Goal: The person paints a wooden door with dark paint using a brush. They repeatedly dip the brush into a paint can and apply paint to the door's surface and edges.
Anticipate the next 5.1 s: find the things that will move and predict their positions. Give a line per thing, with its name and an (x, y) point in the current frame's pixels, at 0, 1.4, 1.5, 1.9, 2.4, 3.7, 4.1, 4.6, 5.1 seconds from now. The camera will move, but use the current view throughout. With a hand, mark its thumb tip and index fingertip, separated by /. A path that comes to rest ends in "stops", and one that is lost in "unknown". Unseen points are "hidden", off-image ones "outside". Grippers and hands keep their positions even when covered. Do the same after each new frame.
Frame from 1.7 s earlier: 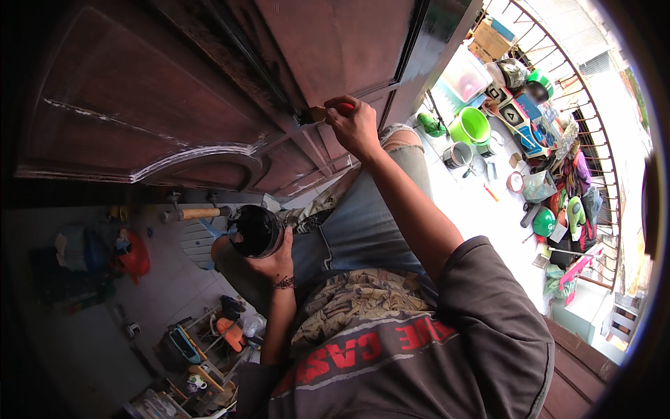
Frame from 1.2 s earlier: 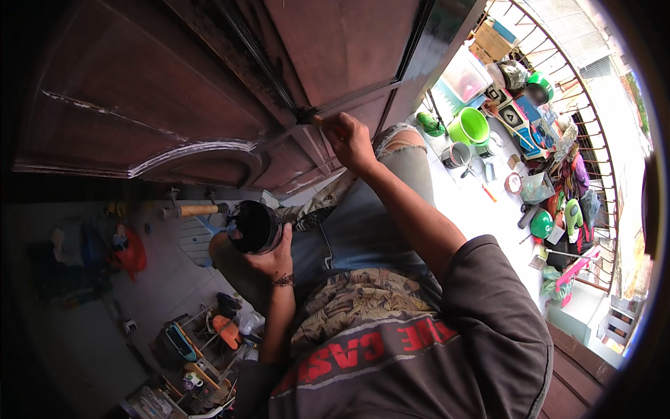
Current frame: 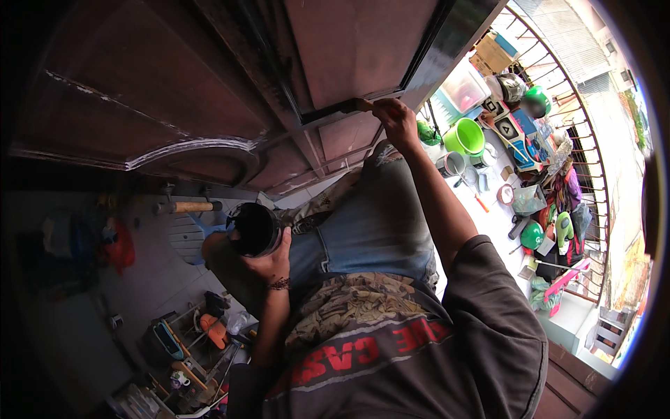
paintbrush with red-tipped wooden handle: (368, 106) (354, 112) (351, 116) (432, 109) (405, 108) (353, 120) (409, 97) (353, 112) (405, 102)
right hand: (375, 110)/(376, 103) (350, 123)/(350, 112) (358, 122)/(354, 113) (432, 111)/(432, 109) (406, 110)/(407, 109) (364, 113)/(355, 115) (404, 102)/(405, 96) (355, 116)/(352, 112) (410, 101)/(406, 99)

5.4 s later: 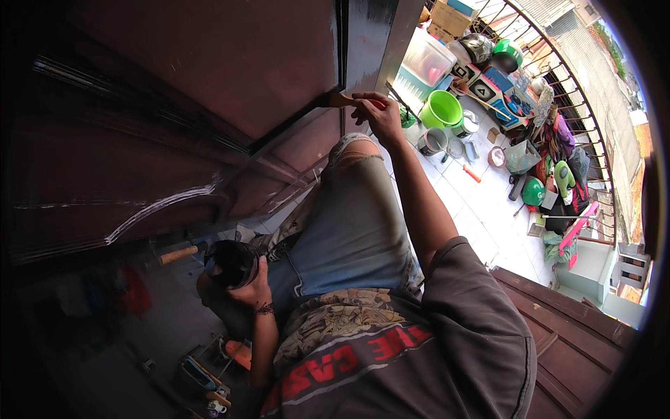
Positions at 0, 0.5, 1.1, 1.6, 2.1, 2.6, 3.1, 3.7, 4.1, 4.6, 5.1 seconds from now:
paintbrush with red-tipped wooden handle: (351, 102) (369, 108) (376, 126) (359, 112) (347, 110) (356, 114) (362, 112) (363, 93) (368, 96) (377, 96) (365, 107)
small can of black paint: (232, 264) (230, 259) (233, 251) (234, 251) (236, 249) stops
left hand: (260, 258)/(221, 258) (261, 254)/(220, 252) (263, 247)/(221, 244) stops
right hand: (359, 98)/(353, 96) (376, 107)/(371, 106) (381, 134)/(380, 127) (378, 122)/(375, 116) (362, 121)/(363, 116) (370, 124)/(370, 120) (371, 119)/(371, 116) (373, 85)/(372, 87) (379, 91)/(377, 92) (391, 97)/(390, 96) (374, 118)/(375, 112)

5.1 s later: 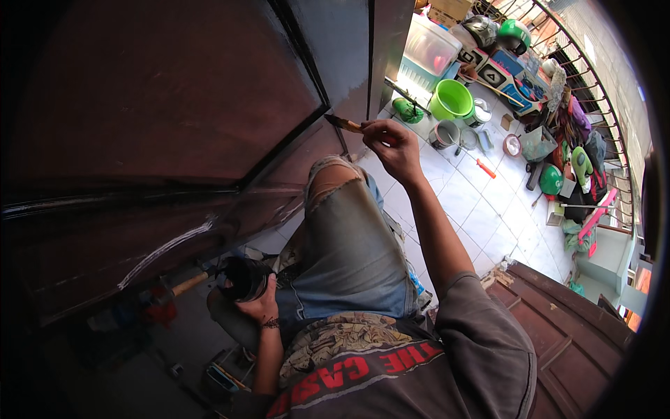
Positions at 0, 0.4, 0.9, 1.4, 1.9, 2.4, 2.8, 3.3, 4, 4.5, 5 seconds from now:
paintbrush with red-tipped wooden handle: (354, 127) (364, 130) (334, 137) (320, 133) (334, 121) (330, 122) (326, 139) (324, 140) (338, 122) (326, 136) (287, 194)
left hand: (271, 275)/(232, 272) (271, 275)/(232, 273) (270, 275)/(230, 274) (271, 275)/(231, 273) (271, 275)/(231, 273) (271, 275)/(231, 273) (270, 275)/(231, 273) (267, 277)/(229, 272) (264, 281)/(228, 278) (265, 282)/(227, 279) (262, 284)/(222, 286)
right hand: (366, 138)/(365, 132) (369, 138)/(373, 134) (337, 143)/(338, 136) (325, 153)/(318, 152) (336, 138)/(330, 135) (336, 139)/(330, 134) (333, 143)/(332, 139) (328, 139)/(330, 140) (342, 117)/(345, 119) (330, 133)/(332, 135) (293, 193)/(294, 187)

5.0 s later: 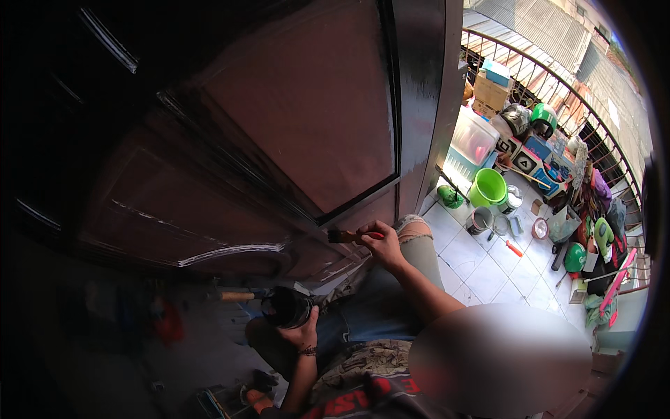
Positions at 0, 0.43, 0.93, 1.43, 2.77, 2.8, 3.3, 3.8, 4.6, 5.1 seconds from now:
paintbrush with red-tipped wooden handle: (355, 237) (356, 236) (274, 314) hidden (265, 329) (264, 330) (261, 323) (295, 264) (342, 119) (240, 65)
small can of black paint: (287, 308) (292, 301) (276, 303) (259, 330) (284, 317) (284, 317) (287, 311) (280, 305) (296, 301) (299, 300)
left hand: (314, 309)/(274, 303) (315, 311)/(278, 298) (291, 315)/(247, 302) (270, 331)/(234, 316) (292, 325)/(251, 313) (292, 324)/(251, 314) (292, 320)/(251, 310) (296, 316)/(254, 307) (321, 307)/(289, 297) (324, 308)/(290, 296)
right hand: (360, 236)/(362, 233) (381, 232)/(375, 224) (302, 320)/(284, 317) (267, 342)/(259, 348) (282, 330)/(273, 337) (281, 329)/(272, 335) (265, 320)/(258, 321) (298, 252)/(296, 243) (370, 117)/(372, 106) (242, 65)/(253, 51)

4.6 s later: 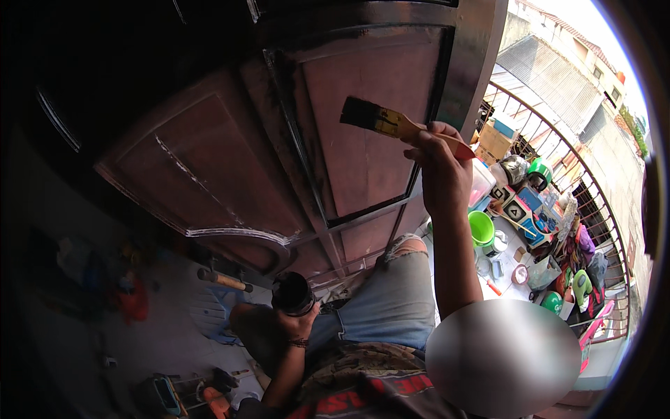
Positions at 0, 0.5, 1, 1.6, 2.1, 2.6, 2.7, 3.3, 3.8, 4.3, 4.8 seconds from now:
paintbrush with red-tipped wooden handle: (404, 128) (357, 58) (352, 58) (356, 54) (352, 64) (373, 62) (359, 67) (418, 53) (302, 76) (483, 58) (419, 56)
right hand: (428, 132)/(428, 125) (363, 59)/(369, 52) (368, 57)/(370, 50) (368, 53)/(368, 45) (362, 66)/(366, 58) (389, 62)/(392, 53) (365, 70)/(369, 59) (423, 54)/(423, 47) (289, 106)/(288, 89) (483, 61)/(483, 57) (415, 60)/(420, 52)

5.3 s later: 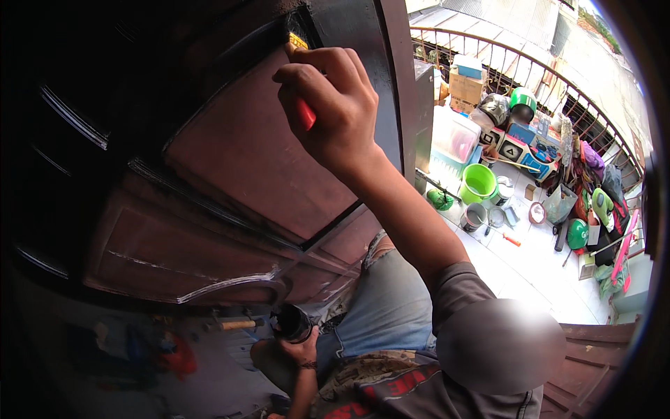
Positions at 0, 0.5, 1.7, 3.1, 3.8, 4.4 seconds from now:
paintbrush with red-tipped wooden handle: (299, 63) (268, 58) (150, 121) (212, 75) (265, 27) (287, 20)
right hand: (291, 87)/(283, 76) (251, 89)/(255, 76) (165, 120)/(157, 124) (202, 66)/(208, 58) (243, 10)/(269, 7) (278, 9)/(305, 4)

